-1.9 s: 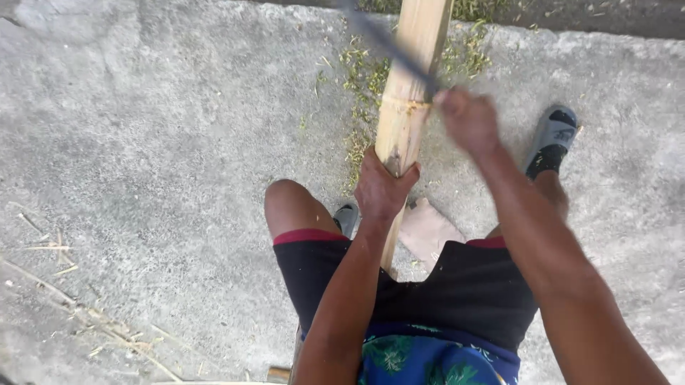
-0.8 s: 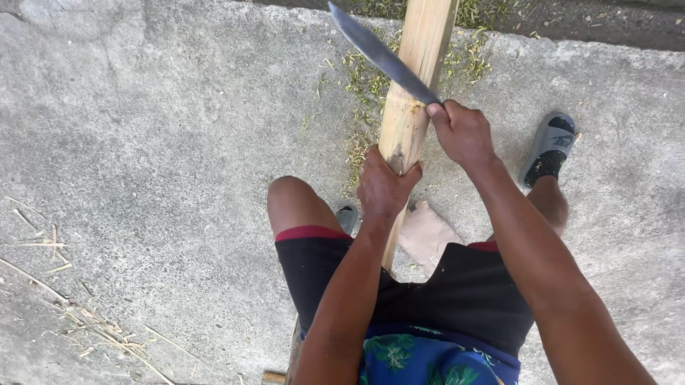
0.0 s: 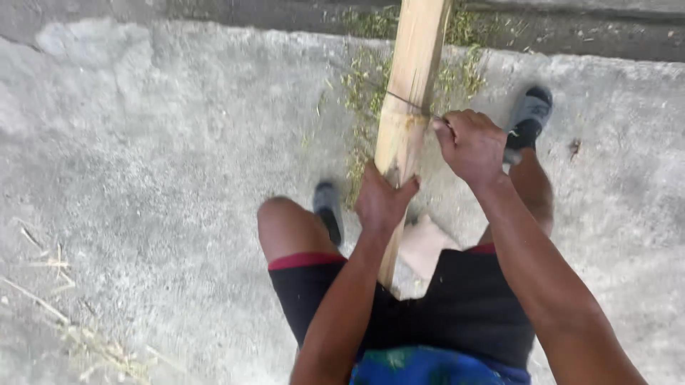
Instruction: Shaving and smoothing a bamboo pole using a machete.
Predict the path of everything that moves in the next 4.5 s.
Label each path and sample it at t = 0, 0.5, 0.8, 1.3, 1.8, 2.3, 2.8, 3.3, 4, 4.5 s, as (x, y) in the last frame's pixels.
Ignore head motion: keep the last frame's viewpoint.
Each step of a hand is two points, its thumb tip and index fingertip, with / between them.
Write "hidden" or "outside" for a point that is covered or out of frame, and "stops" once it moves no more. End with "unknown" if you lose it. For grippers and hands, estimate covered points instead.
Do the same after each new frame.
machete: (400, 98) (388, 143) (394, 139) (392, 130) (389, 130) (386, 156) (386, 151) (382, 173) (387, 116) (384, 122)
left hand: (416, 179)/(369, 157) (356, 154)/(347, 117) (353, 134)/(339, 127) (345, 126)/(335, 123) (342, 118)/(332, 117) (345, 134)/(331, 137) (336, 128)/(330, 130) (340, 147)/(332, 151) (335, 99)/(324, 105) (334, 115)/(325, 117)
right hand: (432, 122)/(447, 126) (431, 161)/(446, 143) (440, 139)/(461, 152) (438, 135)/(454, 146) (439, 132)/(455, 148) (436, 151)/(447, 159) (436, 151)/(445, 158) (427, 170)/(439, 182) (435, 121)/(445, 131) (440, 129)/(446, 134)

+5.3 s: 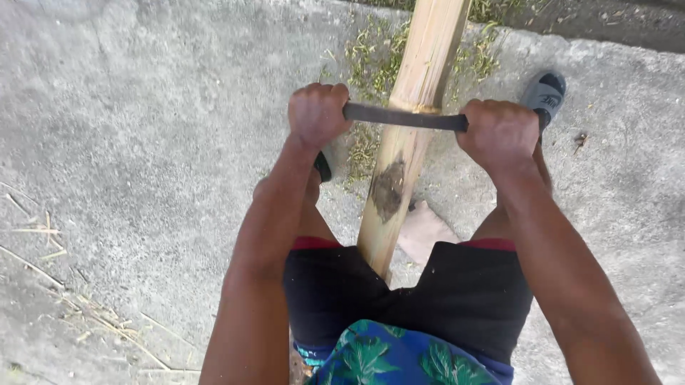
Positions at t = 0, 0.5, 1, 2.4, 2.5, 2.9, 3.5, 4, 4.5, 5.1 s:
machete: (400, 118) (396, 112) (404, 123) (404, 111) (405, 101) (406, 101) (409, 94) (402, 89) (404, 102) (397, 106)
left hand: (346, 121)/(338, 116) (343, 96)/(335, 101) (356, 110)/(345, 112) (401, 100)/(361, 79) (403, 99)/(362, 77) (411, 100)/(367, 79) (412, 104)/(379, 73) (408, 97)/(370, 76) (409, 96)/(371, 79) (398, 97)/(357, 80)
right hand: (460, 126)/(472, 137) (460, 113)/(474, 129) (457, 139)/(469, 151) (439, 131)/(459, 148) (440, 129)/(455, 150) (441, 132)/(452, 152) (437, 133)/(449, 150) (436, 132)/(447, 157) (439, 130)/(452, 153) (438, 122)/(455, 144)

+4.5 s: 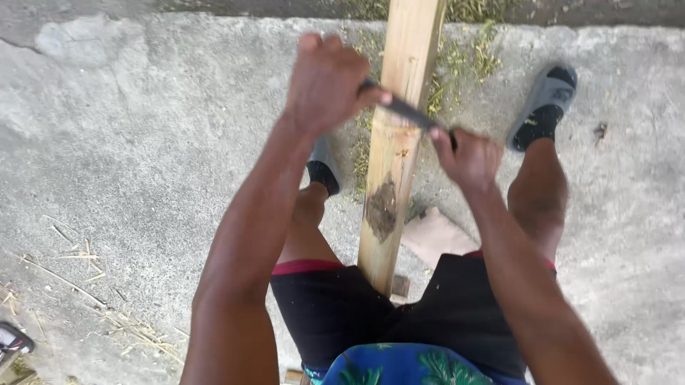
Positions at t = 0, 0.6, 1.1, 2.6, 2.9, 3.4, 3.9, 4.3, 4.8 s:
machete: (393, 104) (386, 108) (387, 84) (386, 91) (380, 95) (387, 118) (395, 136) (396, 111) (403, 103)
left hand: (393, 99)/(354, 85) (382, 101)/(340, 88) (377, 91)/(335, 83) (371, 91)/(337, 80) (366, 86)/(336, 79) (372, 114)/(338, 104) (391, 139)/(357, 123) (396, 115)/(369, 85) (407, 95)/(384, 69)
right hand: (434, 128)/(452, 150) (432, 120)/(453, 141) (431, 112)/(457, 135) (435, 109)/(469, 128) (431, 106)/(467, 124) (441, 132)/(477, 147) (440, 153)/(468, 167) (424, 147)/(431, 160) (432, 134)/(436, 156)

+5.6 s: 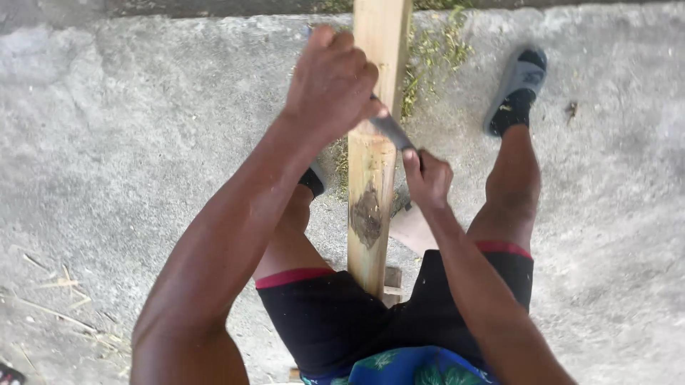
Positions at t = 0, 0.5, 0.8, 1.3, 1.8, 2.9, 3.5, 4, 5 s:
machete: (381, 120) (381, 105) (382, 125) (374, 115) (450, 71) hidden (456, 69) (439, 89) (399, 98)
bamboo pole: (372, 149) (372, 149) (372, 149) (372, 149) (382, 155) (385, 191) (386, 203) (392, 211) (397, 197)
left hand: (382, 125)/(356, 97) (383, 121)/(352, 100) (381, 120)/(351, 93) (381, 153)/(348, 117) (415, 154)/(354, 117) (412, 192)/(354, 162) (415, 211)/(354, 179) (401, 238)/(377, 190) (421, 214)/(377, 183)
right hand: (411, 157)/(415, 173) (412, 153)/(419, 169) (412, 151)/(423, 172) (415, 153)/(428, 172) (453, 144)/(450, 157) (494, 18)/(494, 34) (423, 141)/(415, 150) (402, 190)/(414, 186) (405, 153)/(436, 140)

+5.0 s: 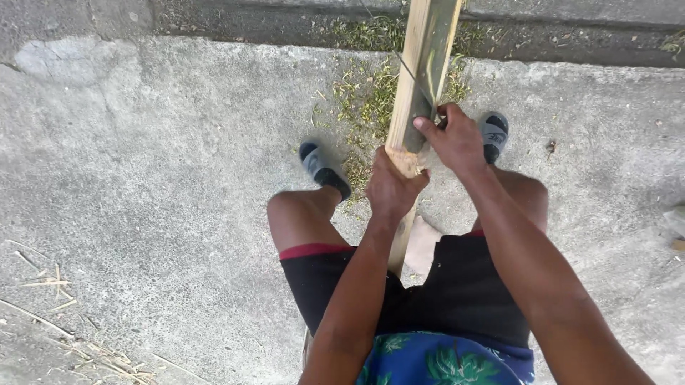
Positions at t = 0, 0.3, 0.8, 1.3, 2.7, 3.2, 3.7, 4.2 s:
machete: (411, 73) (411, 66) (405, 66) (427, 66) (375, 170) (383, 100) (371, 145) (377, 109)
bamboo pole: (408, 158) (410, 153) (401, 156) (403, 159) (406, 129) (403, 122) (401, 111) (403, 112)
left hand: (429, 175)/(388, 149) (431, 172)/(388, 148) (417, 216)/(370, 183) (416, 218)/(374, 183) (408, 211)/(367, 183) (408, 208)/(371, 181) stops
right hand: (415, 121)/(440, 114) (417, 114)/(442, 103) (420, 114)/(445, 120) (424, 148)/(429, 157) (416, 159)/(441, 156) (418, 135)/(444, 134) (422, 156)/(443, 149) (419, 134)/(449, 140)

